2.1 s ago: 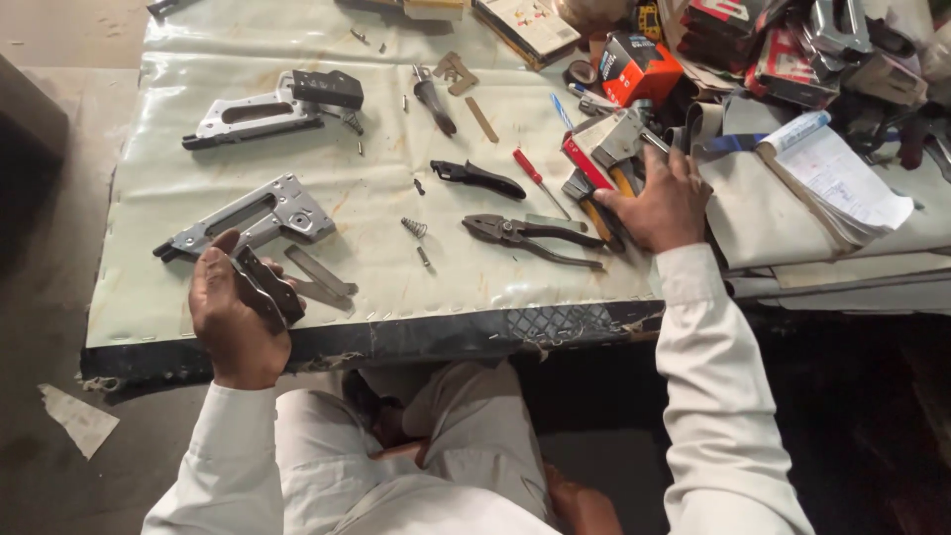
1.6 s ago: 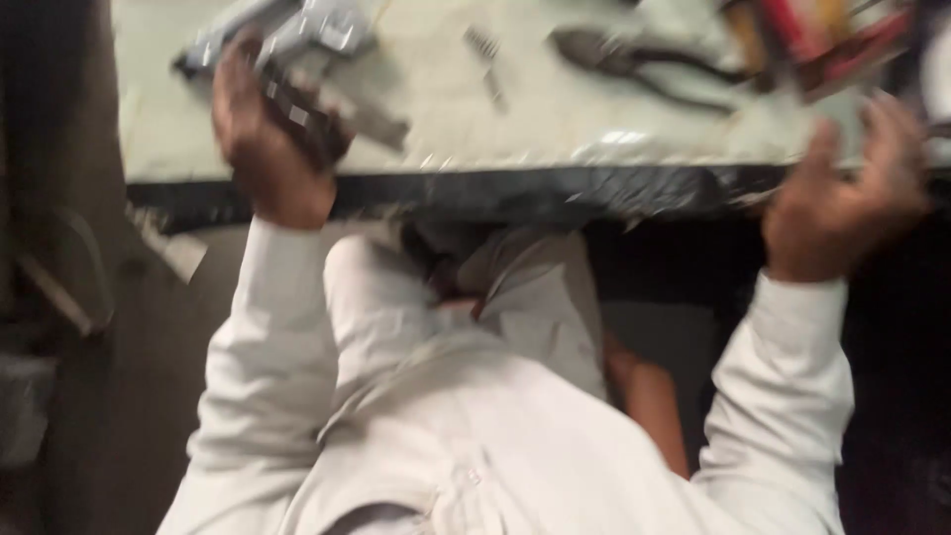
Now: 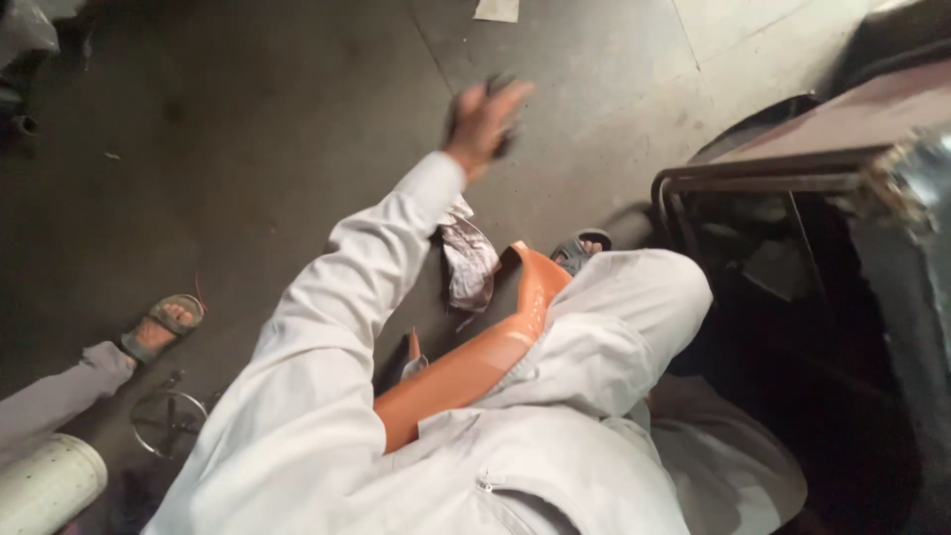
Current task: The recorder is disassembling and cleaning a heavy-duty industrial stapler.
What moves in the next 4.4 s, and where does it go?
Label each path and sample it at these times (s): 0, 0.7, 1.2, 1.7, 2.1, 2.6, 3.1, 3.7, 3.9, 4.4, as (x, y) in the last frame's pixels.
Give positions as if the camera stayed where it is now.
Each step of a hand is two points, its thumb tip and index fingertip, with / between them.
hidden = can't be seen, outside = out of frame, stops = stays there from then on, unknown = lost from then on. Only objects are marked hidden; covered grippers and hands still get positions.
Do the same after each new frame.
dark metal stapler cover piece: (501, 116) (425, 222) (663, 333) outside outside outside outside outside outside outside
stained white rag: (467, 260) (442, 227) (725, 262) outside outside outside outside outside outside outside
left hand: (519, 99)/(509, 112) (423, 192)/(426, 195) (713, 338)/(736, 333) outside outside outside outside outside outside outside

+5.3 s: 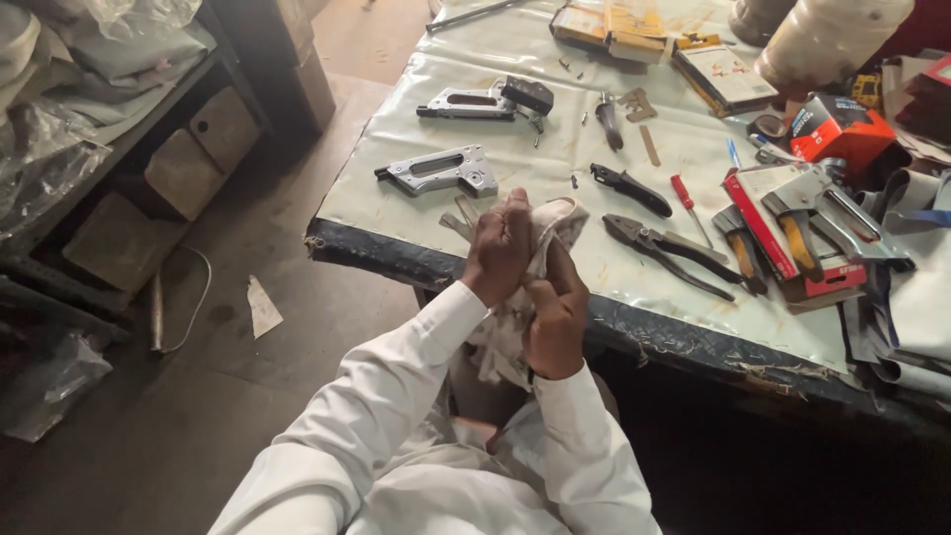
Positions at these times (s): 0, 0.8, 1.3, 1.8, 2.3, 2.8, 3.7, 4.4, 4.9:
dark metal stapler cover piece: hidden (501, 204) (485, 205) (487, 235) (471, 209) (482, 196) (492, 212) (486, 221) (484, 221)
stained white rag: (528, 282) (547, 299) (491, 293) (526, 270) (540, 292) (529, 287) (527, 282) (526, 284) (500, 288)
small red-handled screwdriver: (688, 204) (688, 204) (688, 204) (688, 204) (688, 205) (564, 274) hidden hidden hidden
left hand: (520, 190)/(522, 225) (479, 144)/(509, 173) (464, 154)/(493, 180) (461, 183)/(490, 193) (495, 200)/(478, 194) (505, 193)/(495, 185) (463, 181)/(508, 205) (462, 201)/(497, 207) (456, 192)/(490, 204)
right hand: (528, 275)/(535, 224) (544, 268)/(553, 256) (494, 299)/(493, 257) (520, 246)/(521, 212) (684, 193)/(705, 201) (565, 274)/(576, 267) (499, 280)/(503, 260) (501, 286)/(504, 255) (508, 280)/(512, 257)

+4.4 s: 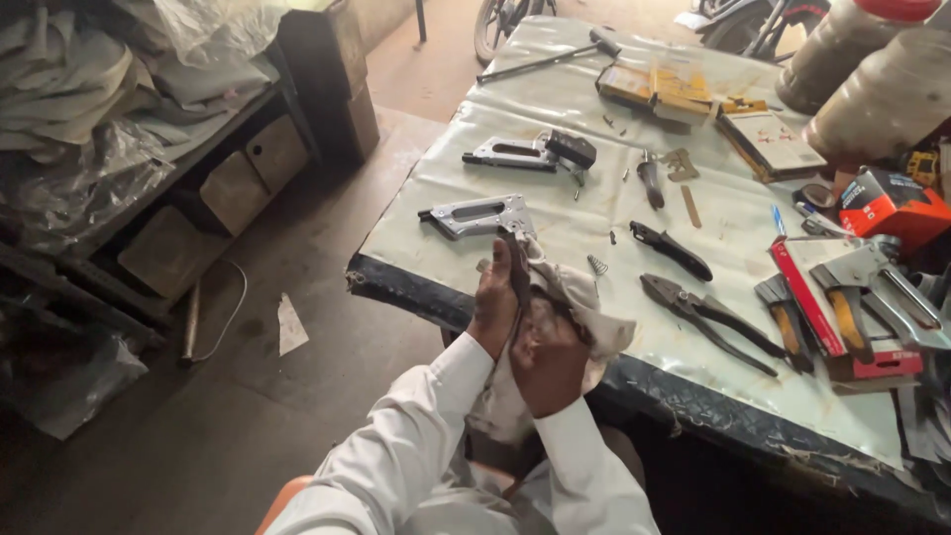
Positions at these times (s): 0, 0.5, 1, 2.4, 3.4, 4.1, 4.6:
dark metal stapler cover piece: (514, 262) (512, 261) (513, 272) (500, 253) (497, 262) (477, 243) (468, 227)
stained white rag: (550, 327) (526, 329) (519, 339) (517, 335) (532, 332) (504, 329) (497, 329)
left hand: (492, 242)/(525, 249) (488, 232)/(519, 245) (495, 233)/(527, 248) (471, 229)/(514, 240) (471, 234)/(513, 245) (445, 221)/(492, 233) (442, 209)/(482, 225)
right hand: (525, 327)/(530, 297) (533, 322)/(539, 300) (530, 327)/(529, 295) (521, 327)/(519, 312) (510, 325)/(515, 290) (501, 322)/(502, 303) (503, 326)/(499, 306)

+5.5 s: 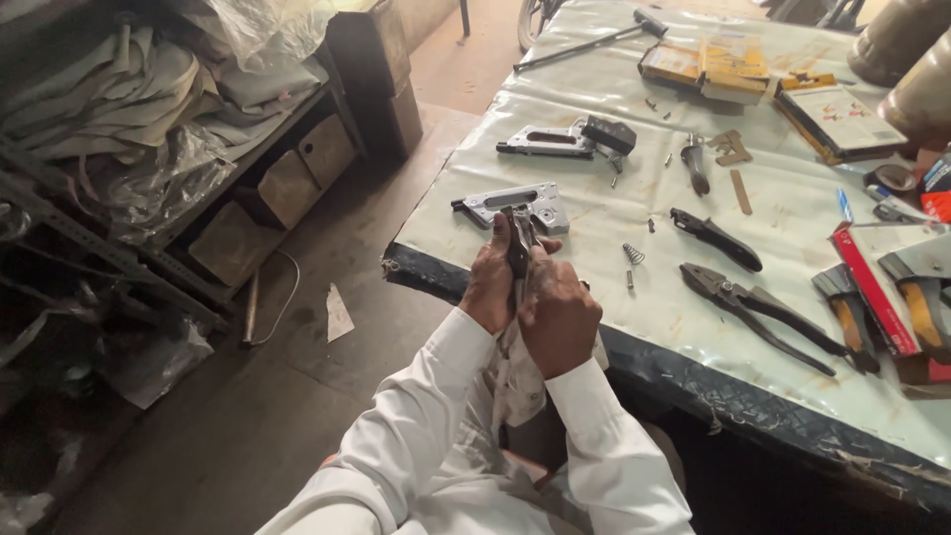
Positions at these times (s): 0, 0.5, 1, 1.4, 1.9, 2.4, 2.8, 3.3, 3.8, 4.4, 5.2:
dark metal stapler cover piece: (516, 242) (511, 242) (512, 241) (493, 223) (505, 241) (506, 246) (498, 246) (504, 250) (495, 263) (499, 258) (469, 237)
stained white rag: (520, 349) (515, 344) (508, 349) (510, 327) (503, 352) (503, 360) (502, 370) (501, 352) (498, 351) (487, 347) (481, 346)
left hand: (495, 217)/(539, 232) (491, 214)/(539, 239) (483, 218)/(530, 240) (467, 204)/(512, 218) (474, 221)/(519, 240) (476, 225)/(521, 247) (476, 228)/(516, 249) (482, 226)/(527, 257) (476, 233)/(509, 252) (475, 228)/(514, 253) (444, 222)/(486, 240)
right hand: (532, 284)/(536, 251) (536, 296)/(533, 252) (525, 292)/(524, 271) (527, 339)/(522, 300) (514, 305)/(514, 273) (508, 307)/(514, 275) (507, 316)/(506, 278) (506, 298)/(510, 267) (522, 301)/(522, 266) (500, 331)/(499, 312) (490, 357)/(493, 320)

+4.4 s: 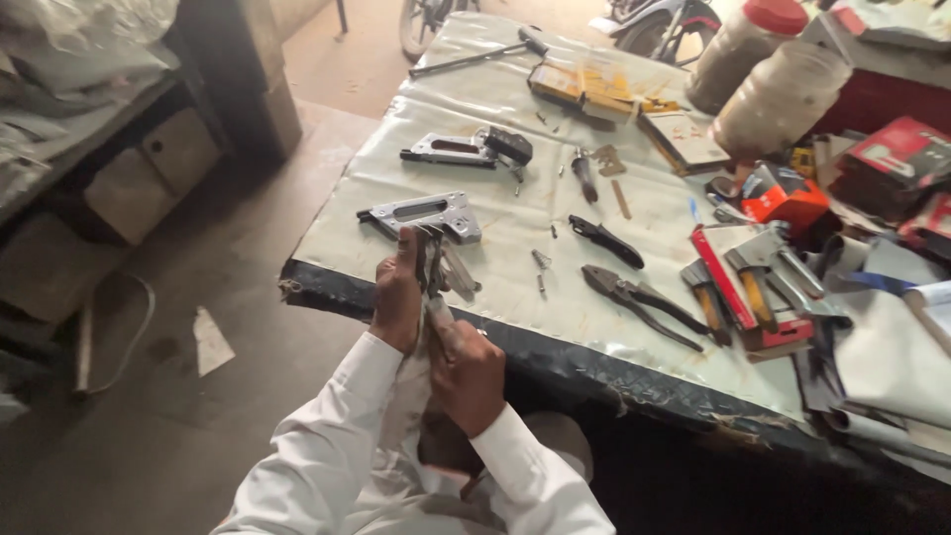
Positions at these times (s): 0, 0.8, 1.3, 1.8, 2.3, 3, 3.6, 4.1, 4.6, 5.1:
dark metal stapler cover piece: (426, 259) (392, 238) (335, 254) (298, 272) (327, 216) (361, 250) (349, 245) (365, 245) (385, 255) (387, 247)
stained white rag: (421, 349) (409, 348) (400, 355) (382, 310) (358, 298) (393, 258) (388, 245) (398, 243) (390, 241) (387, 249)
left hand: (402, 229)/(441, 253) (365, 223)/(409, 241) (314, 244)/(356, 240) (268, 259)/(310, 259) (316, 226)/(353, 223) (334, 233)/(372, 228) (324, 226)/(382, 227) (345, 232)/(378, 231) (376, 238)/(402, 245) (381, 230)/(405, 249)
right hand: (433, 332)/(431, 313) (427, 358)/(429, 321) (447, 325)/(445, 304) (434, 221)/(437, 220) (370, 225)/(366, 180) (446, 109)/(429, 88) (448, 207)/(442, 208) (440, 264)/(461, 204) (419, 287)/(418, 269) (407, 287)/(402, 279)

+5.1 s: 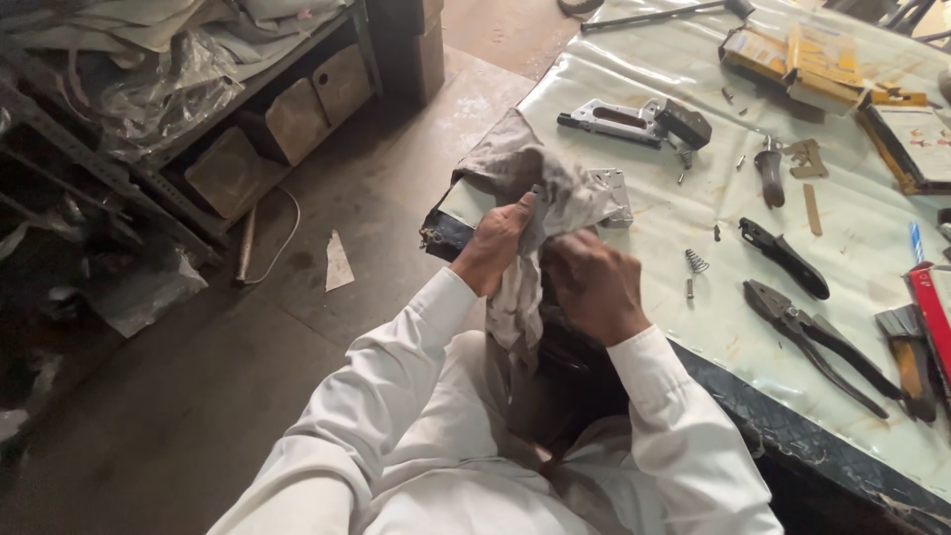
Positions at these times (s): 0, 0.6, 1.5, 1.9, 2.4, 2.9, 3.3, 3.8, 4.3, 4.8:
dark metal stapler cover piece: (530, 213) (529, 215) (519, 194) (523, 198) (528, 202) (532, 205) (540, 206) (526, 210) (495, 227) (480, 234)
stained white rag: (535, 215) (538, 208) (544, 196) (541, 199) (539, 188) (545, 210) (549, 218) (550, 219) (557, 217) (544, 219)
left hand: (529, 193)/(549, 217) (528, 185)/(549, 209) (521, 141)/(549, 156) (494, 134)/(531, 140) (494, 152)/(521, 151) (520, 148)/(533, 171) (535, 159)/(544, 177) (530, 138)/(532, 177) (485, 158)/(516, 203) (451, 159)/(505, 196)
right hand: (552, 260)/(548, 250) (554, 275)/(545, 262) (548, 254)/(551, 245) (539, 249)/(542, 249) (534, 236)/(536, 235) (559, 247)/(563, 237) (559, 236)/(568, 229) (571, 265)/(576, 264) (627, 238)/(635, 217) (572, 240)/(578, 241)

